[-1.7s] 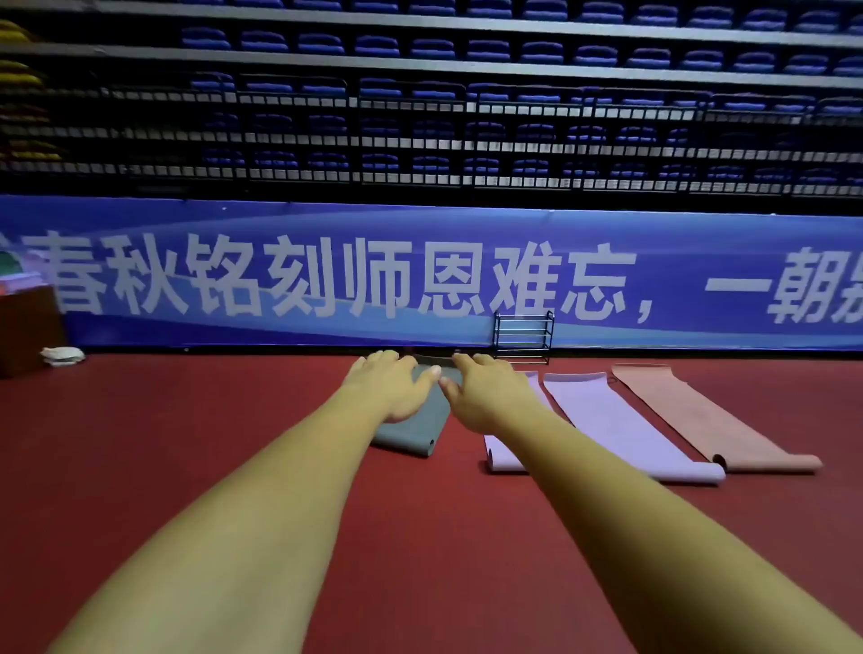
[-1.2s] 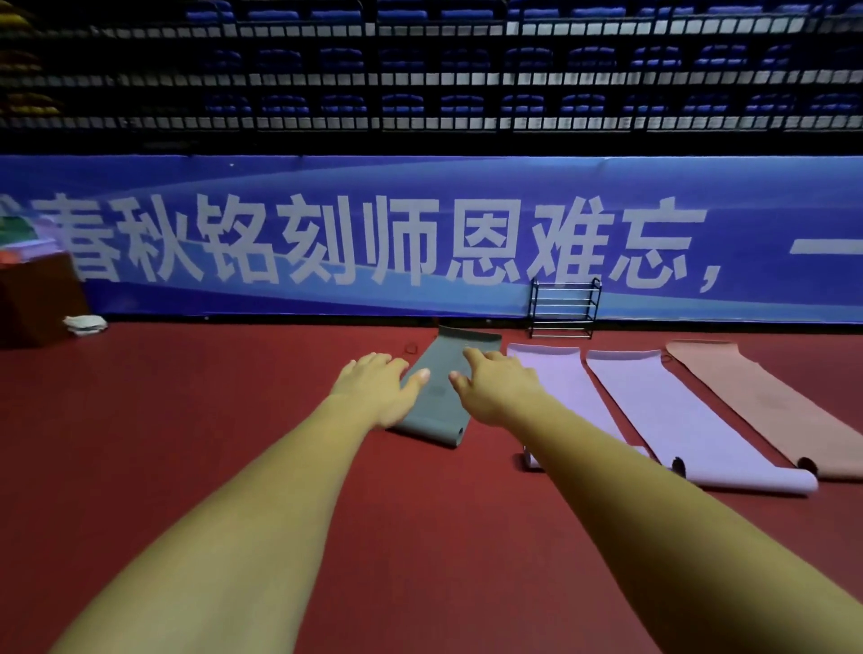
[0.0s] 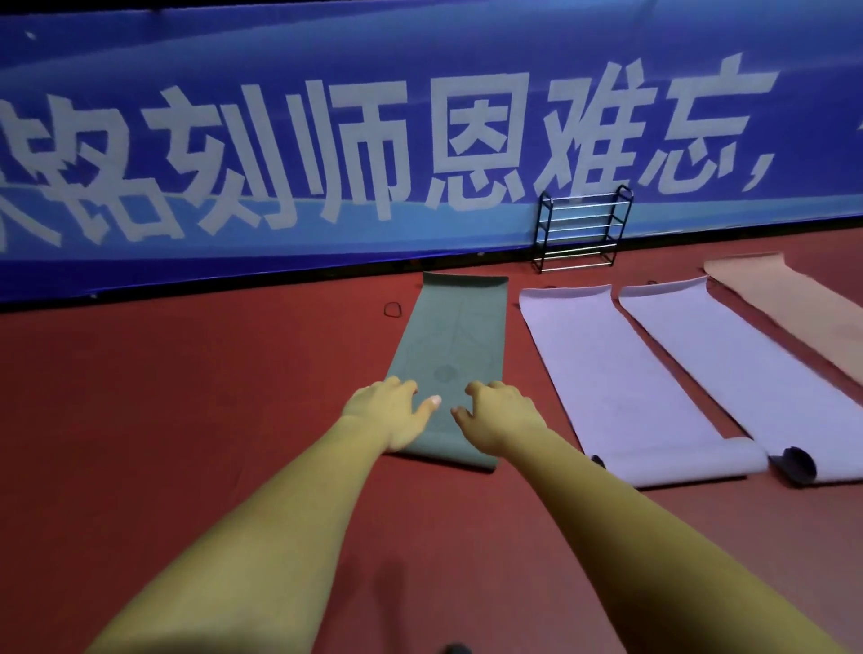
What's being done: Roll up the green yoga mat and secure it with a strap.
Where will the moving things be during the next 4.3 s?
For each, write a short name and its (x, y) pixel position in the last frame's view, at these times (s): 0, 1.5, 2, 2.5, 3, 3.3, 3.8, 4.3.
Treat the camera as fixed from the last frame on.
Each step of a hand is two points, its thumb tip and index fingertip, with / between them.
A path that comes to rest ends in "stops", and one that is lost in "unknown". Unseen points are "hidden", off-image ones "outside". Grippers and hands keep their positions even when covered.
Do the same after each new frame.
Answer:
green yoga mat: (449, 364) (435, 388) (437, 398) (431, 412) (427, 438) stops
left hand: (435, 396)/(413, 388) (408, 440)/(405, 429) (413, 446)/(411, 441) (405, 477)/(402, 473) (396, 518)/(393, 509) (398, 523)/(396, 512) stops
right hand: (455, 406)/(471, 393) (423, 440)/(430, 430) (418, 454)/(431, 450) (408, 483)/(419, 476) (407, 523)/(416, 513) (408, 530)/(418, 520) stops

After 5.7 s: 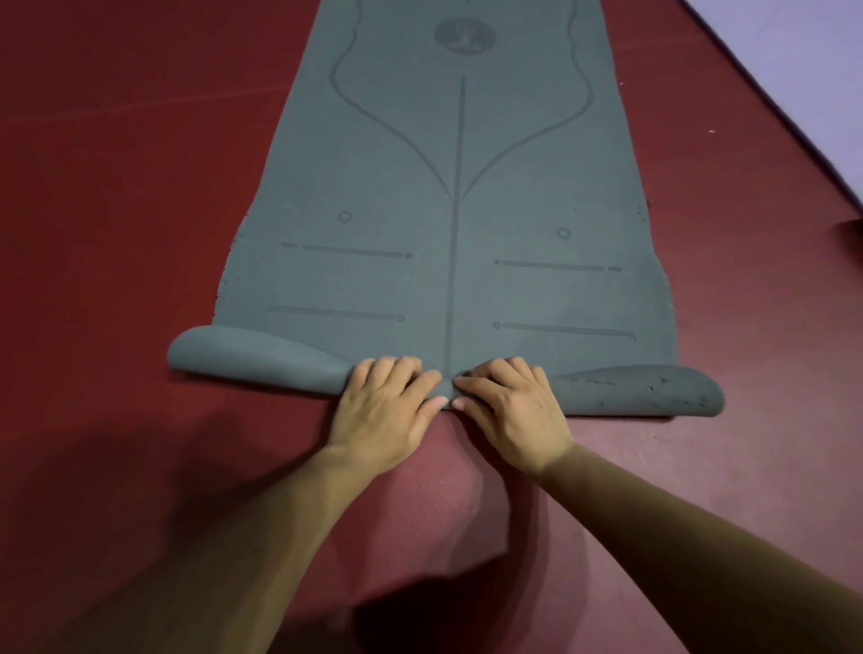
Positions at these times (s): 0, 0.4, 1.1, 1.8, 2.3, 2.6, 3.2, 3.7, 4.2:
green yoga mat: (454, 205) (456, 201) (457, 195) (453, 186) (454, 185) (452, 184) (438, 179) (440, 177) (439, 157)
left hand: (437, 392)/(425, 374) (437, 371)/(421, 367) (444, 358)/(431, 351) (436, 352)/(427, 335) (433, 339)/(428, 325) (434, 335)/(426, 319) (432, 317)/(429, 305) (429, 306)/(427, 294) (433, 295)/(428, 284)
right hand: (457, 396)/(458, 380) (460, 398)/(463, 374) (461, 379)/(462, 359) (463, 357)/(462, 341) (456, 350)/(462, 332) (458, 338)/(462, 319) (454, 324)/(460, 308) (456, 311)/(466, 296) (454, 306)/(465, 291)

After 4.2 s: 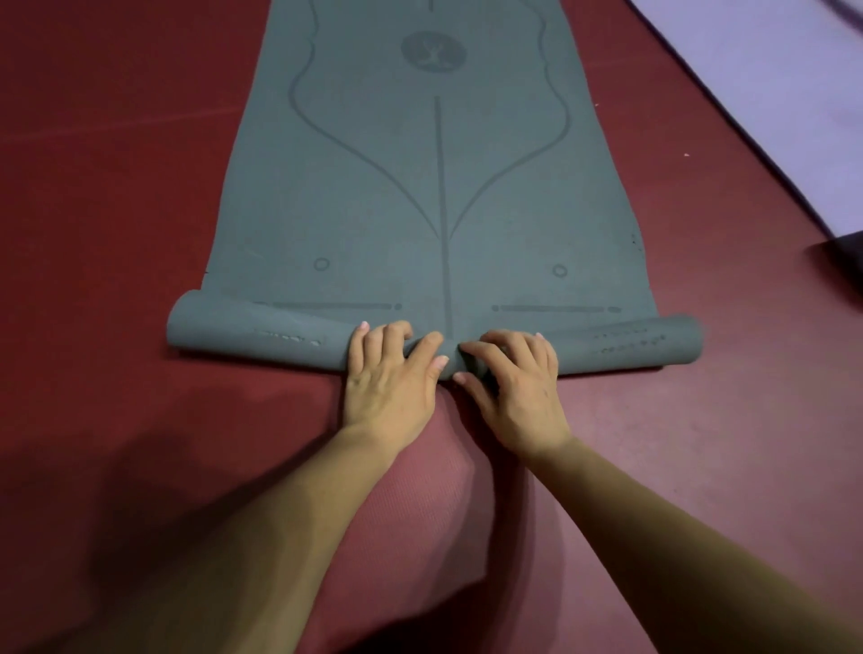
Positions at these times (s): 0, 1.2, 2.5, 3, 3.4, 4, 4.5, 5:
green yoga mat: (433, 202) (439, 160) (447, 128) (447, 119) (446, 107) (441, 95) (441, 84) (439, 76)
left hand: (434, 355)/(426, 339) (441, 313)/(431, 295) (441, 271)/(430, 258) (446, 258)/(432, 247) (449, 249)/(435, 231) (447, 241)/(436, 225) (444, 226)/(432, 212) (447, 217)/(434, 200)
right hand: (459, 369)/(468, 347) (463, 326)/(470, 302) (468, 269)/(474, 252) (474, 267)/(481, 241) (475, 242)/(480, 225) (469, 234)/(476, 217) (467, 218)/(471, 203) (471, 210)/(477, 193)

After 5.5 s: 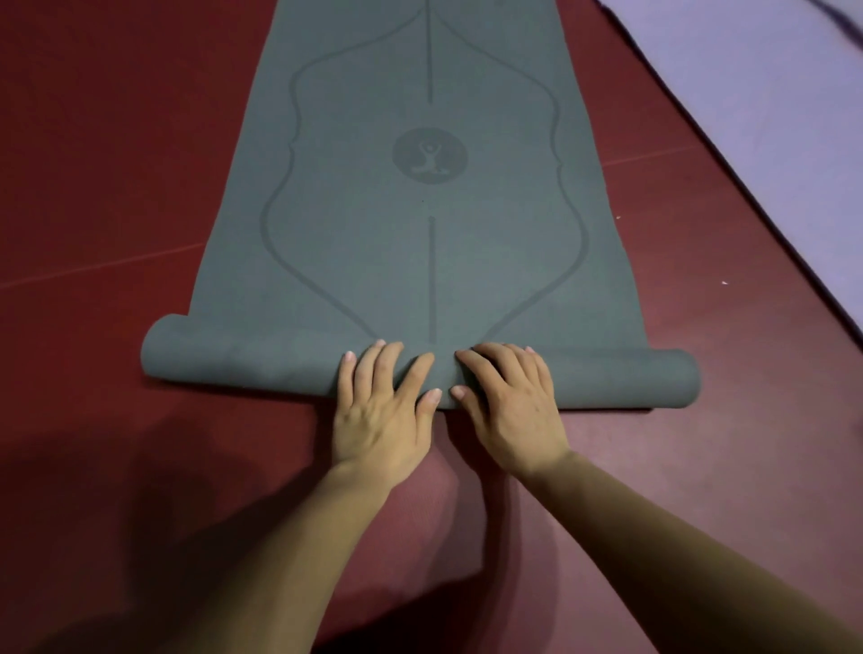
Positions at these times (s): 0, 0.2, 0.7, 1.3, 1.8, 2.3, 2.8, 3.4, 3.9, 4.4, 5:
green yoga mat: (425, 227) (418, 215) (401, 176) (417, 166) (427, 150) (431, 131) (430, 125) (431, 112) (435, 94) (441, 84) (440, 70)
left hand: (429, 388)/(417, 357) (430, 359)/(419, 337) (431, 326)/(427, 311) (423, 328)/(422, 303) (425, 296)/(418, 274) (426, 265)/(414, 251) (427, 246)/(414, 234) (429, 229)/(413, 214) (435, 200)/(419, 195) (437, 184)/(425, 181) (440, 172)/(432, 166)
right hand: (462, 382)/(467, 354) (462, 372)/(472, 339) (454, 324)/(469, 298) (458, 314)/(459, 283) (462, 288)/(474, 272) (459, 269)/(473, 252) (454, 267)/(475, 239) (453, 250)/(471, 219) (462, 233)/(475, 200) (465, 220)/(471, 186) (460, 185)/(472, 163)

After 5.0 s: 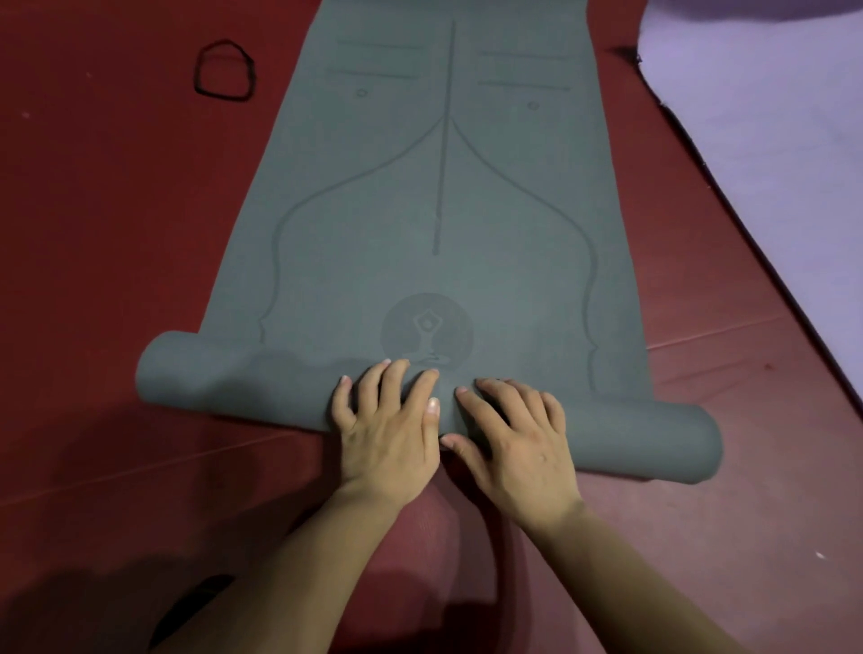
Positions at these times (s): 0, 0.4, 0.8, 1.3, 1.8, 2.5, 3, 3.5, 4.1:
green yoga mat: (436, 267) (431, 257) (427, 242) (425, 209) (412, 170) (427, 141) (432, 129) (438, 111) (442, 92)
left hand: (428, 402)/(423, 375) (418, 383)/(413, 356) (422, 374)/(413, 339) (420, 332)/(409, 305) (416, 302)/(412, 283) (429, 262)/(420, 248) (430, 252)/(423, 232) (432, 227)/(419, 211) (434, 198)/(423, 186)
right hand: (450, 427)/(471, 388) (459, 390)/(476, 360) (456, 362)/(476, 337) (456, 321)/(476, 304) (458, 299)/(480, 285) (460, 263)/(486, 246) (456, 251)/(481, 236) (463, 237)/(492, 210) (467, 211)/(494, 191)

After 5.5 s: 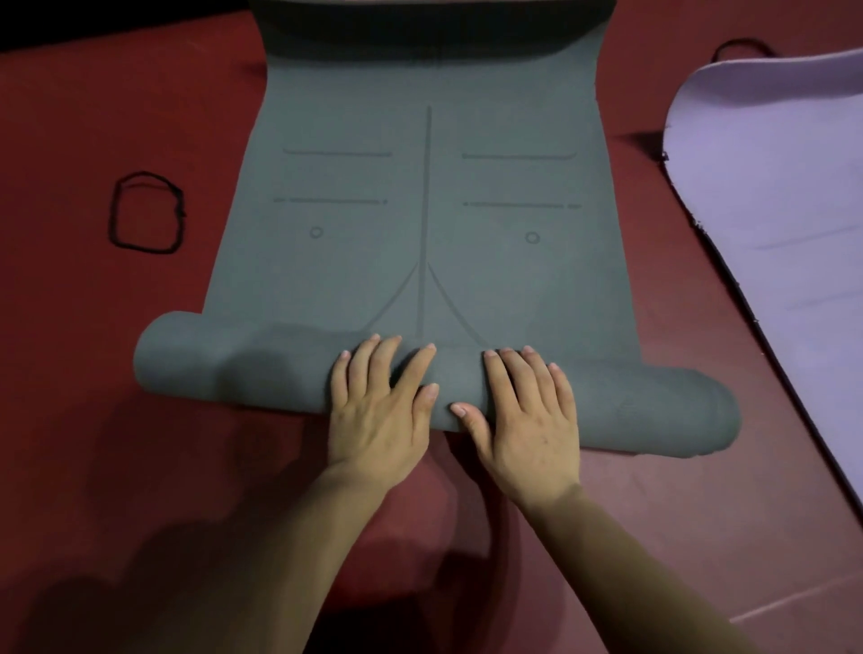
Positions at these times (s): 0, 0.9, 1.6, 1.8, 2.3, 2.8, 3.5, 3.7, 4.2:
green yoga mat: (426, 253) (428, 224) (416, 196) (412, 186) (402, 165) (414, 154) (425, 145) (429, 140) (429, 138)
left hand: (424, 382)/(417, 345) (444, 330)/(432, 307) (461, 288)/(447, 264) (462, 288)/(450, 264) (468, 248)/(456, 240) (468, 220)/(461, 203) (451, 224)/(437, 203) (453, 197)/(433, 188) (456, 205)/(437, 188)
right hand: (465, 394)/(503, 353) (487, 372)/(537, 327) (487, 329)/(524, 284) (490, 307)/(524, 265) (493, 272)/(520, 248) (493, 248)/(522, 227) (489, 241)/(506, 214) (490, 212)/(507, 192) (493, 235)/(520, 201)

